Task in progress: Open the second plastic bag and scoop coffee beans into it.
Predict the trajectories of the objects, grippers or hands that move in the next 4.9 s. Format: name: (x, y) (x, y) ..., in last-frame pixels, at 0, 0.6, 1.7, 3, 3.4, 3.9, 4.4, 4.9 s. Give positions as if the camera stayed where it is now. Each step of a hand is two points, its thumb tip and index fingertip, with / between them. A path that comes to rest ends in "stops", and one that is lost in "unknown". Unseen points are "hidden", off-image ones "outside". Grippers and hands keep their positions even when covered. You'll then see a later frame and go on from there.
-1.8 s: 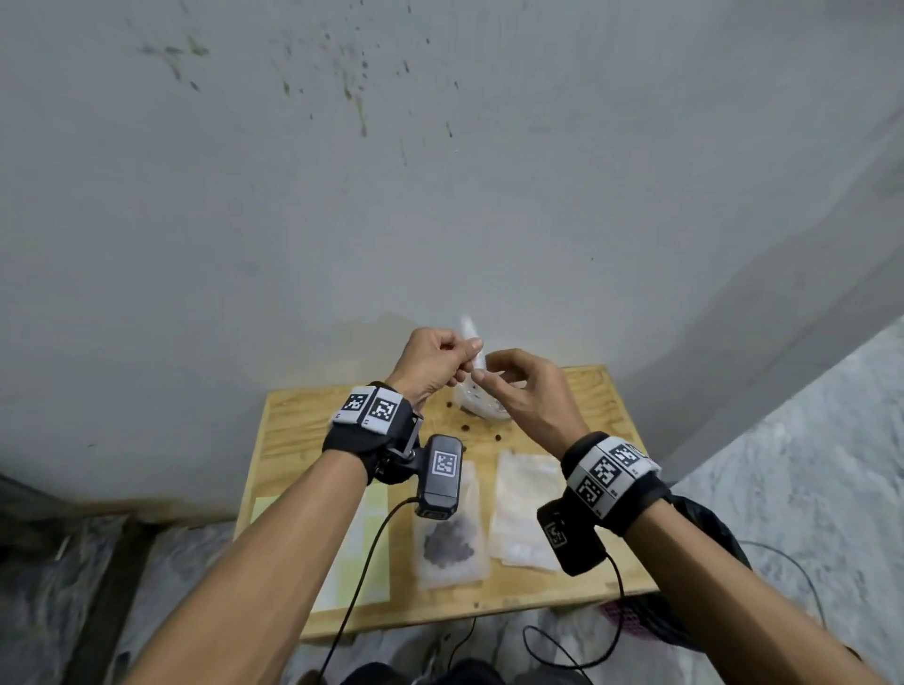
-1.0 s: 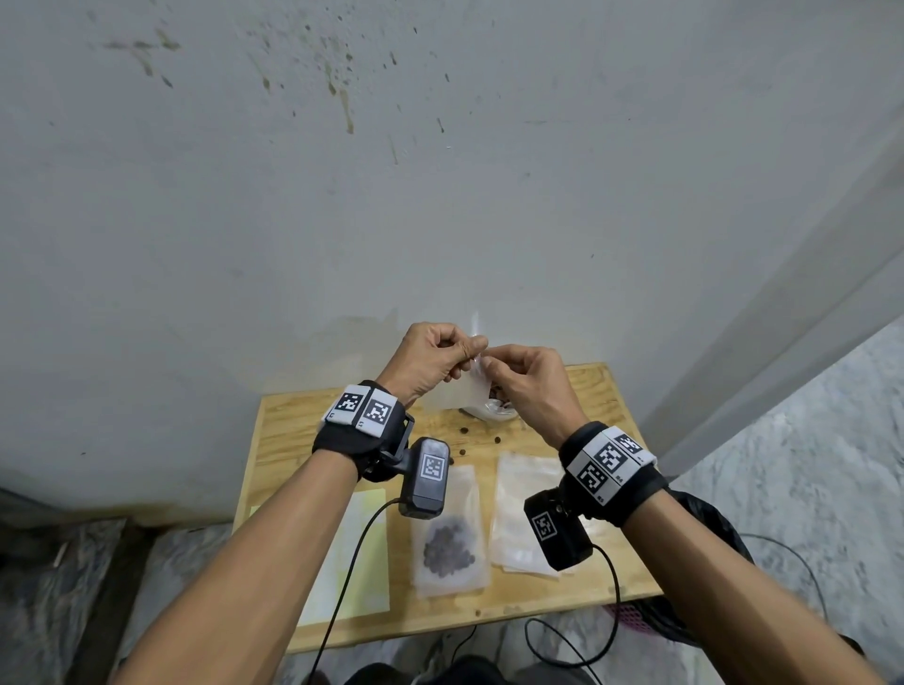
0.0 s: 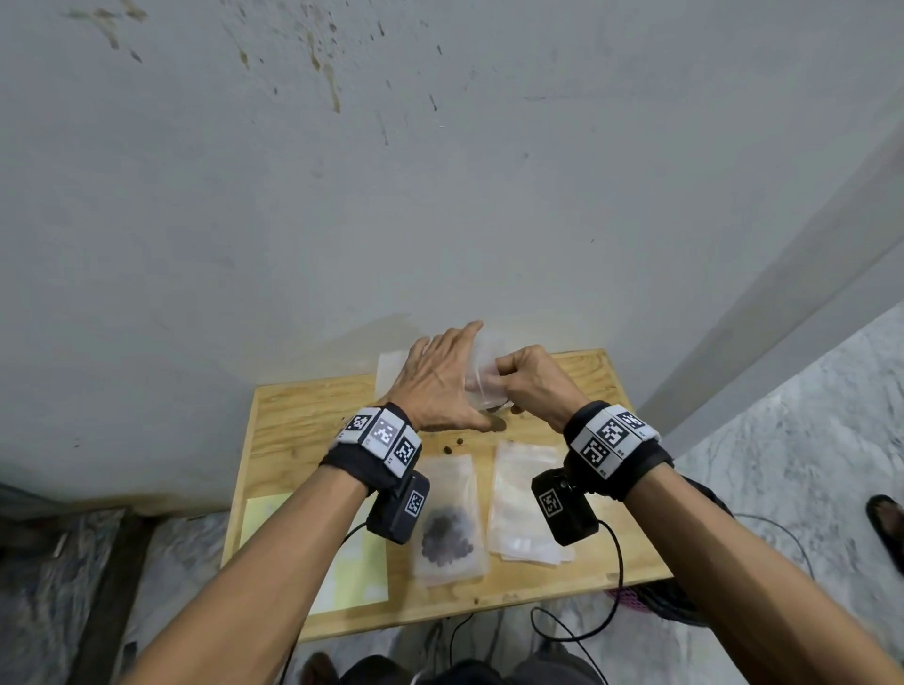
translucent zip bag: (473, 373) (456, 384) (484, 380) (472, 392) stops
metal spoon: hidden (519, 386) (529, 380) (529, 373) (534, 381) (528, 395) (554, 378) (551, 371)
left hand: (502, 425)/(476, 325) (475, 413)/(447, 366) (502, 410)/(480, 354) (490, 425)/(464, 371) stops
right hand: (466, 380)/(475, 391) (541, 376)/(570, 376) (547, 383)/(537, 379) (551, 365)/(536, 368) (553, 377)/(541, 377) (552, 395)/(538, 392) (590, 379)/(572, 375) (587, 363)/(569, 365)

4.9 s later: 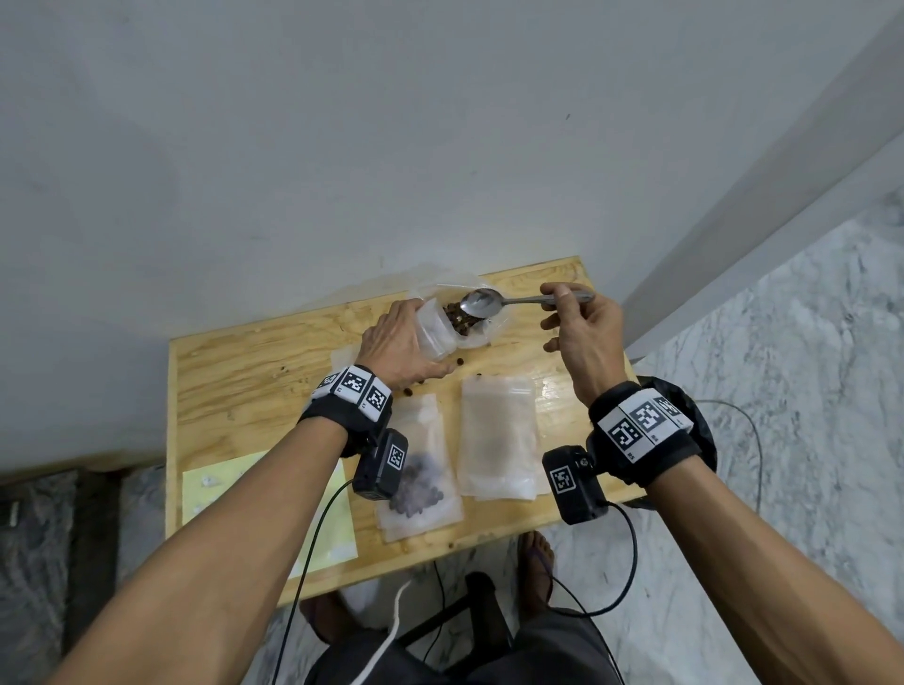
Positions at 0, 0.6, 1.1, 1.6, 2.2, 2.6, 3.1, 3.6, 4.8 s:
translucent zip bag: (432, 329) (434, 331) (432, 328) (428, 330) (413, 323) (403, 262) (410, 256) (418, 274) (428, 295)
metal spoon: (520, 301) (485, 323) (519, 304) (511, 300) (488, 334) (493, 345) stops
left hand: (457, 367)/(420, 305) (455, 367)/(420, 305) (456, 366)/(419, 303) (452, 366)/(413, 305) (443, 364)/(392, 289) (451, 297)/(368, 201) (401, 216)/(368, 187) (390, 211)/(387, 211) (384, 241)/(384, 249)
right hand: (562, 286)/(541, 290) (511, 319)/(494, 318) (560, 296)/(539, 297) (550, 291)/(533, 291) (521, 326)/(533, 322) (426, 268)/(429, 264) (449, 193)/(442, 193) (459, 208)/(462, 218) (440, 237)/(447, 241)

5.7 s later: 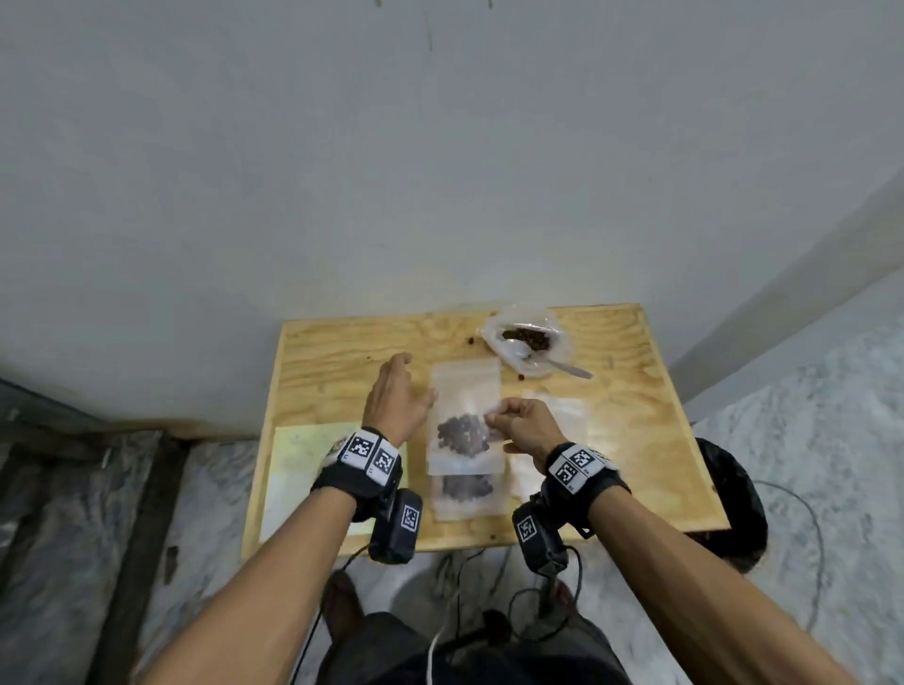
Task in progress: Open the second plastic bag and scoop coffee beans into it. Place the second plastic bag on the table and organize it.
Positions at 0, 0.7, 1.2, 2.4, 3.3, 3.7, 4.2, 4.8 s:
translucent zip bag: (465, 415) (474, 464) stops
translucent zip bag: (562, 424) (562, 424) (545, 443) (541, 350) (535, 356) (535, 367) (549, 350) (542, 366)
left hand: (434, 390)/(413, 361) (475, 487)/(468, 430) (477, 500)/(467, 431) (518, 309)/(515, 327) (525, 286)/(504, 314) (538, 303)/(514, 323) (531, 408)/(509, 305) (522, 420)/(506, 355)
right hand: (487, 422)/(492, 423) (540, 441)/(562, 398) (555, 433)/(564, 401) (528, 342)/(541, 345) (547, 330)/(537, 329) (531, 345)/(522, 338) (501, 361)/(517, 368) (511, 383)/(509, 384)

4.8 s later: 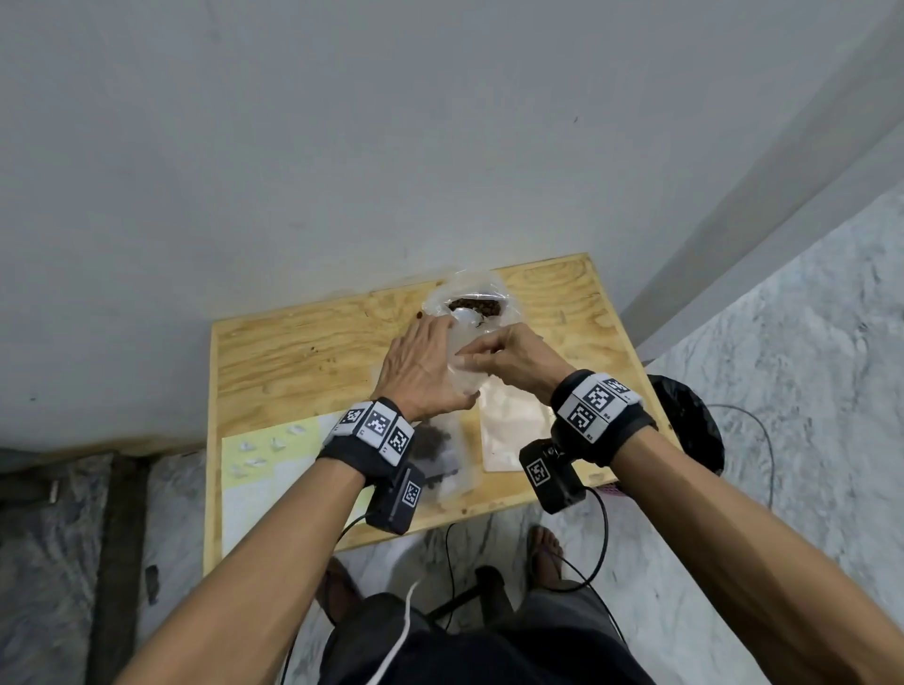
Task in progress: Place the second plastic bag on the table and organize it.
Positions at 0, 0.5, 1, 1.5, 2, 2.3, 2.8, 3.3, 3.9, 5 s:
translucent zip bag: (460, 353) (456, 324) (454, 314) (465, 309) (489, 329) (486, 325) (452, 321) (449, 320) (454, 317) (458, 316)
metal spoon: hidden (514, 332) (492, 301) (504, 305) (514, 309) (515, 308) (510, 315) (539, 312) (533, 305) (543, 296)
left hand: (476, 393)/(451, 329) (484, 358)/(453, 317) (489, 337)/(462, 309) (495, 339)/(462, 296) (494, 369)/(484, 294) (492, 363)/(480, 289) (472, 356)/(434, 294) (470, 359)/(433, 296) (478, 351)/(435, 293) (477, 352)/(442, 291)
right hand: (457, 359)/(456, 360) (525, 340)/(536, 337) (504, 299)/(494, 293) (506, 300)/(498, 290) (532, 316)/(522, 311) (536, 310)/(523, 306) (537, 319)/(527, 314) (570, 309)/(557, 309) (560, 302)/(547, 297) (579, 295)/(563, 292)

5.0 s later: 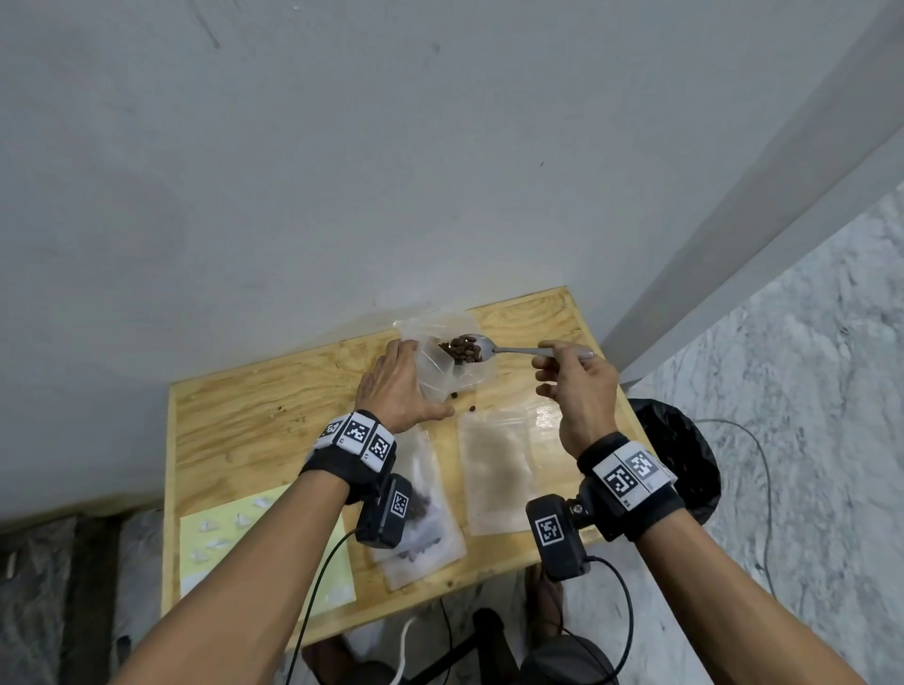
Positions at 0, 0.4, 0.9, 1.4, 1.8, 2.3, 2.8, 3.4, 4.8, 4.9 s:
translucent zip bag: (432, 370) (432, 369) (447, 377) (435, 375) (435, 374) (434, 371) (431, 375) (416, 376) (384, 350) (384, 357)
metal spoon: (520, 350) (511, 348) (475, 353) (500, 367) (517, 355) (517, 355) (484, 378) (478, 406) stops
left hand: (454, 409)/(414, 343) (455, 405)/(411, 341) (469, 417)/(433, 346) (458, 415)/(417, 345) (457, 412)/(416, 346) (461, 408)/(414, 342) (462, 411)/(412, 348) (453, 420)/(392, 337) (372, 291)/(370, 281) (382, 297)/(377, 285)
right hand: (557, 348)/(540, 346) (549, 343)/(533, 344) (491, 356)/(484, 351) (530, 370)/(516, 366) (560, 345)/(541, 348) (555, 348)/(539, 352) (506, 380)/(496, 379) (511, 365)/(516, 353) (429, 280)/(429, 289) (424, 286)/(427, 295)

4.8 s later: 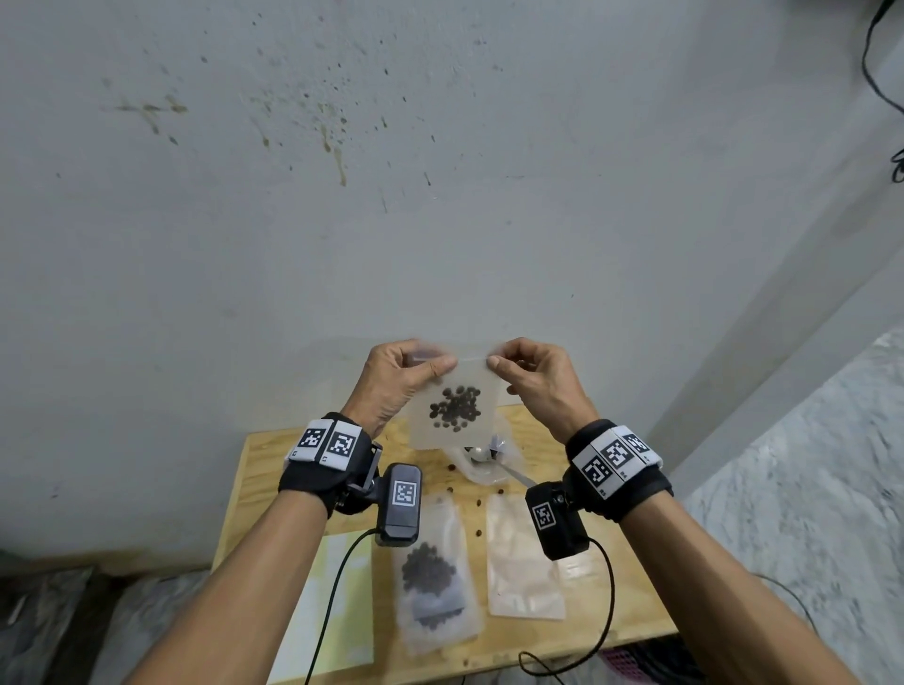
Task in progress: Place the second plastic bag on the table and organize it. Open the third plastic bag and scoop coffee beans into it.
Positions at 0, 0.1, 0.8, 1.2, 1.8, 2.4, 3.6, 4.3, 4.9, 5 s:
translucent zip bag: (455, 400) (454, 405) (464, 411) (464, 420) (432, 505) (435, 567) stops
translucent zip bag: (521, 562) (521, 562) (521, 562) (521, 562) (521, 562) (525, 534) (556, 458) (479, 428) (488, 434) (487, 435)
left hand: (451, 360)/(449, 354) (457, 364)/(453, 358) (454, 372)/(453, 370) (450, 377)/(448, 380) (411, 443)/(412, 450) (439, 605)/(429, 547) (478, 428)/(472, 409) (461, 400)/(446, 416) (471, 393)/(473, 410) (469, 392)/(471, 407)
right hand: (490, 358)/(490, 364) (486, 361)/(488, 367) (484, 374)/(487, 380) (475, 380)/(479, 385) (458, 478)/(457, 484) (476, 521)/(487, 527) (575, 452)/(571, 455) (499, 377)/(509, 361) (499, 385)/(498, 394) (497, 385)/(497, 395)

